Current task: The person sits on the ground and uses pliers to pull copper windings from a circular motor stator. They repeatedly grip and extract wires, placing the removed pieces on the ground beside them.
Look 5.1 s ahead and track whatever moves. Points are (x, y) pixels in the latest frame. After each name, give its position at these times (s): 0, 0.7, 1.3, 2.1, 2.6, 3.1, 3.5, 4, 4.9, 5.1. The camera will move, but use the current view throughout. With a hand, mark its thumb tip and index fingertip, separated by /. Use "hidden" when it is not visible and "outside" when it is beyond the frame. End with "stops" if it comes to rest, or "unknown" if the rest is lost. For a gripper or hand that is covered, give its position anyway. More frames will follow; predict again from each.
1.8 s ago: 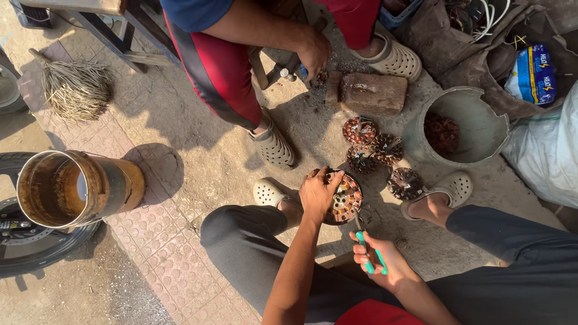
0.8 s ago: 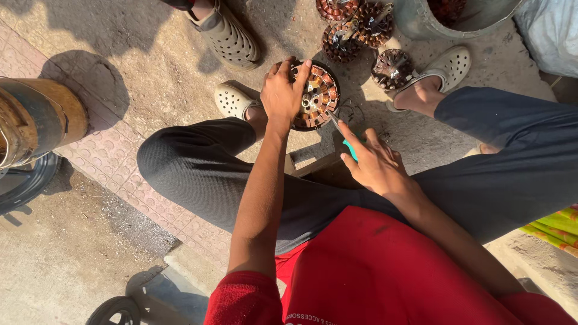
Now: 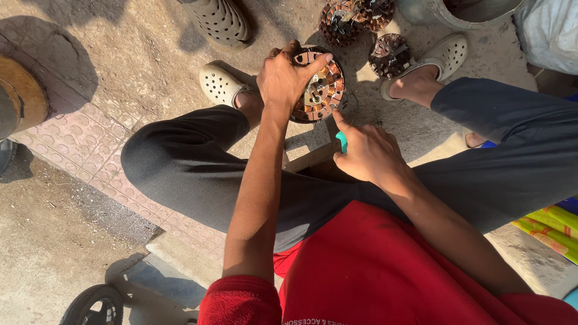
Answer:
teal-handled needle-nose pliers: (341, 135) (336, 135) (365, 142) (347, 139) (354, 139) (359, 143) (354, 138) (358, 135) (395, 126) (403, 108)
right hand: (338, 158)/(337, 109) (334, 160)/(333, 116) (357, 163)/(336, 131) (347, 146)/(333, 140) (350, 144)/(339, 141) (355, 145)/(341, 144) (353, 143)/(338, 144) (354, 140)/(341, 143) (388, 139)/(393, 116) (386, 122)/(389, 106)

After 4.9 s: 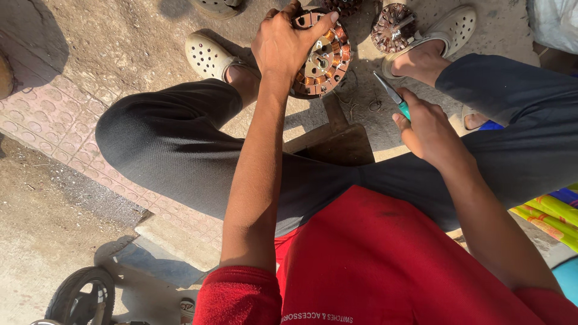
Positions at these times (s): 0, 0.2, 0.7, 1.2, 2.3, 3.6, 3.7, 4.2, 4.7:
teal-handled needle-nose pliers: (400, 103) (411, 83) (383, 95) (359, 79) (354, 84) (374, 98) (376, 95) stops
round motor stator with copper windings: (315, 55) (313, 56) (307, 55) (302, 47) (305, 40) (313, 51) stops
left hand: (336, 22)/(299, 12) (331, 19)/(295, 9) (315, 4)/(291, 7) (321, 1)/(291, 12) outside/(276, 9) outside/(280, 8) stops
right hand: (392, 118)/(397, 93) (392, 98)/(395, 80) (356, 98)/(358, 82) (349, 98)/(347, 90) (354, 94)/(358, 75) (372, 111)/(375, 86) (372, 111)/(375, 86) stops

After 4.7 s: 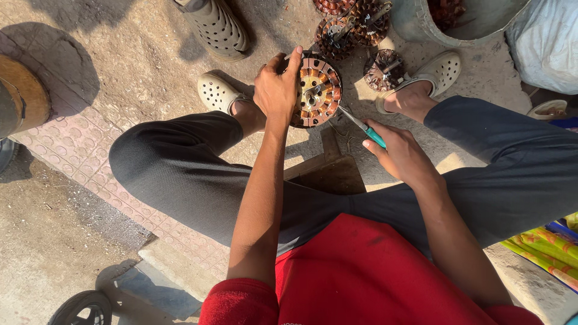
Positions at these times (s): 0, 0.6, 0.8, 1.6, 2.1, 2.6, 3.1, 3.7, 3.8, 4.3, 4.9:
teal-handled needle-nose pliers: (368, 130) (362, 126) (362, 132) (356, 126) (358, 122) (358, 125) (363, 118) (364, 120) (363, 120) (357, 124) (366, 124)
left hand: (299, 50)/(282, 56) (300, 52)/(282, 55) (299, 52)/(280, 56) (299, 54)/(280, 56) (313, 59)/(285, 54) (334, 46)/(307, 35) (334, 44)/(309, 65) (335, 45)/(308, 70) (335, 46)/(309, 70) (330, 49)/(308, 69) (335, 46)/(310, 68)
right hand: (364, 143)/(366, 119) (367, 136)/(374, 129) (366, 138)/(371, 118) (354, 133)/(356, 111) (358, 136)/(368, 132) (366, 146)/(361, 130) (373, 118)/(374, 109) (363, 134)/(361, 141) (358, 135)/(364, 148) (360, 132)/(365, 122) (361, 139)/(365, 146)

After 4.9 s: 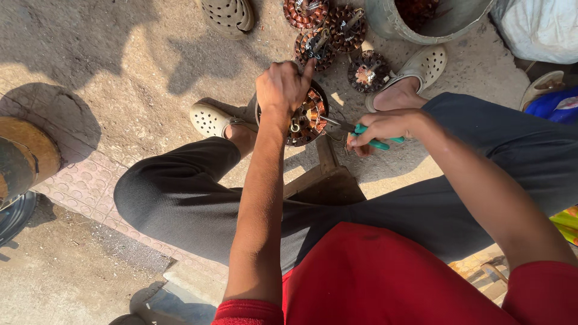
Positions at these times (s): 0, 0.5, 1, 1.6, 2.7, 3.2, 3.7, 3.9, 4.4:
teal-handled needle-nose pliers: (357, 130) (357, 124) (357, 126) (351, 141) (380, 87) (339, 146) (346, 144) (348, 144) (358, 163)
round motor stator with copper windings: (299, 115) (299, 117) (300, 114) (300, 110) (287, 103) (296, 105) stops
left hand: (313, 61)/(293, 84) (316, 64)/(294, 85) (317, 60)/(291, 77) (318, 54)/(293, 75) (270, 50)/(263, 48) (289, 66)/(277, 63) (295, 66)/(280, 63) stops
right hand: (354, 146)/(359, 151) (369, 125)/(374, 119) (363, 131)/(358, 113) (339, 155)/(339, 168) (370, 101)/(364, 88) (342, 152)/(329, 157) (345, 153)/(334, 161) (345, 152)/(336, 162) (354, 169)/(348, 180)

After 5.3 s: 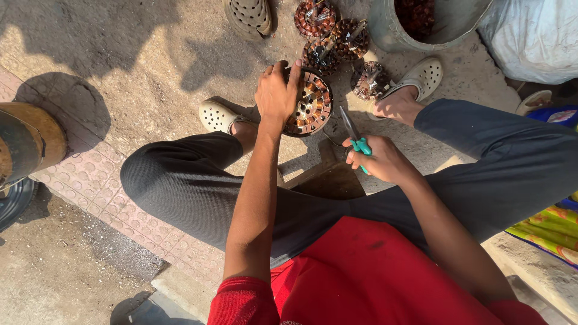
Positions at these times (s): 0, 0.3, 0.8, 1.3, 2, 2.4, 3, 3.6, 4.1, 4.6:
teal-handled needle-nose pliers: (358, 143) (363, 124) (349, 116) (346, 125) (356, 133) (390, 108) (362, 103) (337, 146) (343, 143) (359, 153)
small copper coil piece: hidden hidden hidden (323, 118) (341, 104) (393, 80) hidden hidden hidden hidden
left hand: (298, 64)/(284, 66) (295, 68)/(278, 68) (307, 73)/(293, 70) (310, 73)/(296, 70) (310, 68)/(295, 67) (304, 68)/(293, 65) (299, 68)/(288, 62) (304, 68)/(292, 65) stops
right hand: (352, 150)/(347, 143) (362, 135)/(362, 125) (362, 114)/(354, 102) (342, 130)/(348, 121) (359, 122)/(356, 144) (375, 123)/(369, 104) (362, 121)/(355, 106) (336, 154)/(323, 157) (340, 151)/(327, 158) (368, 162)/(370, 159)

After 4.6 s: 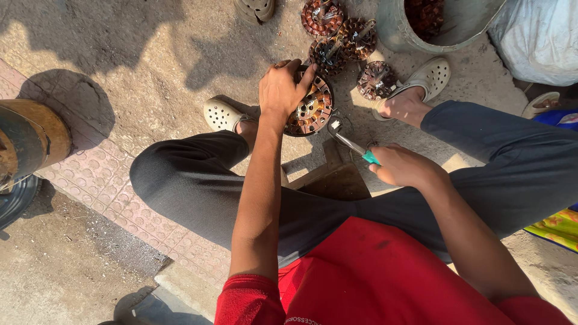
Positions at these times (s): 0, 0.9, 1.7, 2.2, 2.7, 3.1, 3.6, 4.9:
teal-handled needle-nose pliers: (365, 153) (353, 91) (338, 82) (338, 94) (338, 107) (339, 119) (341, 125) (349, 117)
round motor stator with copper windings: (304, 104) (304, 92) (297, 81) (302, 69) (296, 80) (299, 95) stops
left hand: (314, 67)/(301, 67) (309, 56)/(295, 56) (293, 51)/(274, 53) (307, 53)/(296, 47) (306, 53)/(287, 42) (310, 62)/(291, 57) (314, 66)/(295, 59) (313, 64)/(297, 59)
right hand: (374, 163)/(376, 160) (364, 93)/(358, 86) (353, 81)/(351, 65) (344, 97)/(344, 77) unknown

